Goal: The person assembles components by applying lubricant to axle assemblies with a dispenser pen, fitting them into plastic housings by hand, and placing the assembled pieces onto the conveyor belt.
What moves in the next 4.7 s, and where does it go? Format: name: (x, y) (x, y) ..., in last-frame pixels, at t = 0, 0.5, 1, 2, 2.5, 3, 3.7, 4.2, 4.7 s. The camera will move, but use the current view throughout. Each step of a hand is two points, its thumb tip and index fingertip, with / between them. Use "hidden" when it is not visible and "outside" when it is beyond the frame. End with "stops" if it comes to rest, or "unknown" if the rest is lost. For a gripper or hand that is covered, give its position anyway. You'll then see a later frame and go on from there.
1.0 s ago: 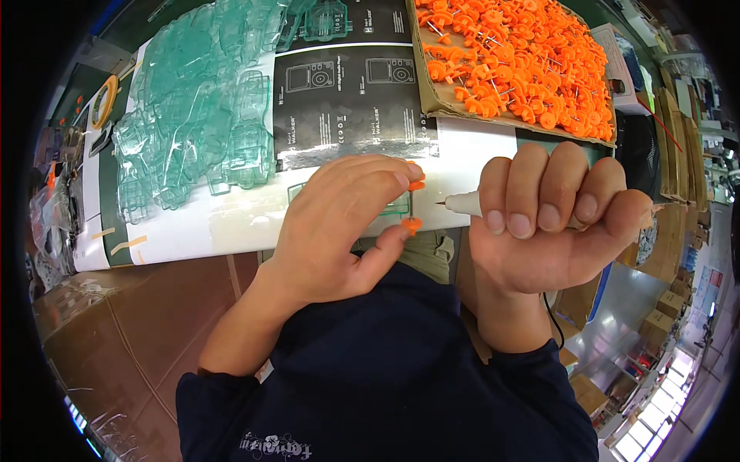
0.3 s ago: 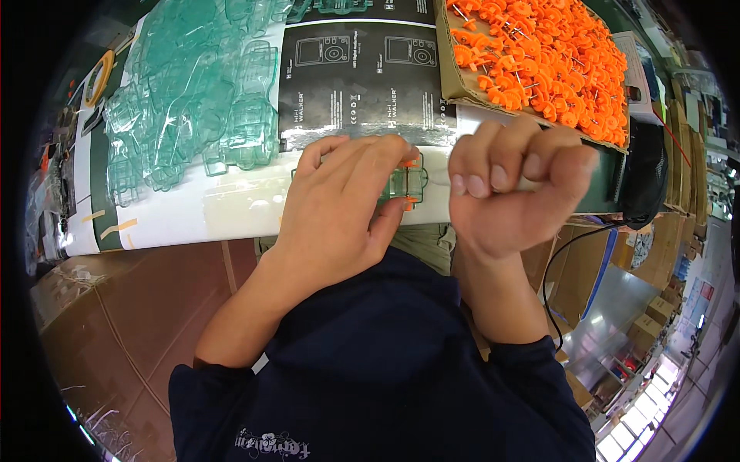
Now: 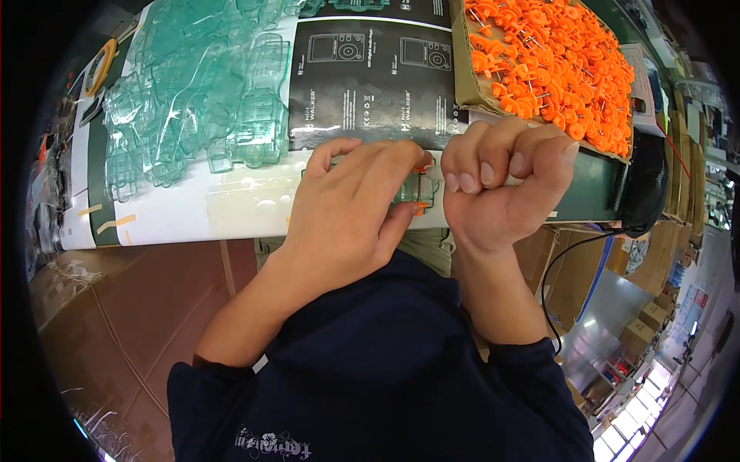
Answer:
white lubricant dispenser pen: (497, 178) (498, 198) (481, 215) (505, 210) (509, 205) (493, 71) (591, 85) (521, 129) (492, 143)
clear green plastic housing: (382, 185) (378, 184) (376, 182) outside outside outside outside hidden hidden
axle with orange wheels: (421, 188) (415, 184) (415, 180) outside outside outside outside hidden hidden
clear green plastic housing: (261, 104) (261, 104) (261, 104) (261, 104) (261, 104) (393, 169) (422, 192) (382, 166) (396, 178)
axle with orange wheels: hidden hidden hidden hidden hidden hidden (530, 48) (463, 169) (450, 198)
left hand: (398, 204)/(423, 158) (405, 202)/(420, 163) (408, 200)/(420, 167) outside (195, 110)/(194, 46) (390, 196)/(401, 159) (412, 216)/(425, 175) (375, 196)/(392, 135) (421, 224)/(455, 169)
right hand: (573, 132)/(521, 172) (564, 146)/(535, 190) (567, 185)/(509, 218) (556, 171)/(531, 200) (556, 153)/(537, 185) (488, 73)/(492, 62) (561, 61)/(552, 49) (490, 130)/(471, 136) (461, 156)/(445, 160)

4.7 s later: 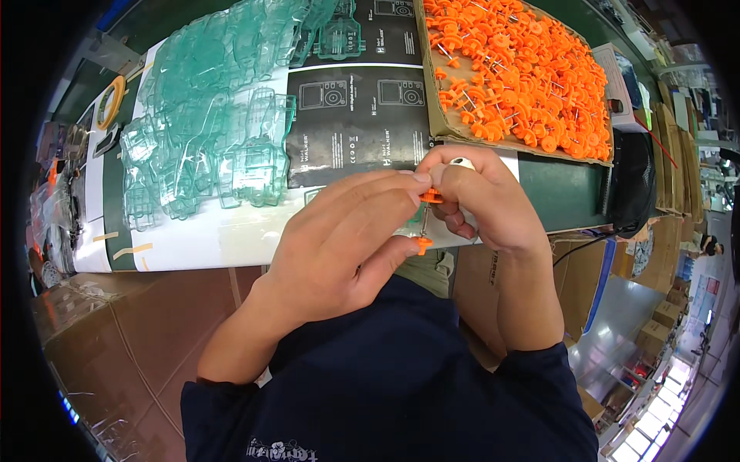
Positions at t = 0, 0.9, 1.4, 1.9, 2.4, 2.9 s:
white lubricant dispenser pen: (460, 169) (486, 225) (487, 223) (473, 223) (459, 187) (457, 177)
axle with orange wheels: (425, 221) (421, 232) (405, 210) (406, 200) stops
left hand: (403, 246)/(420, 195) (408, 257)/(414, 201) (397, 234)/(405, 187) (397, 219)/(408, 170) stops
right hand: (434, 183)/(421, 189) (607, 185)/(565, 235) (602, 192)/(552, 233) (557, 176)/(516, 213) (518, 129)/(488, 170) (492, 115)/(473, 163)

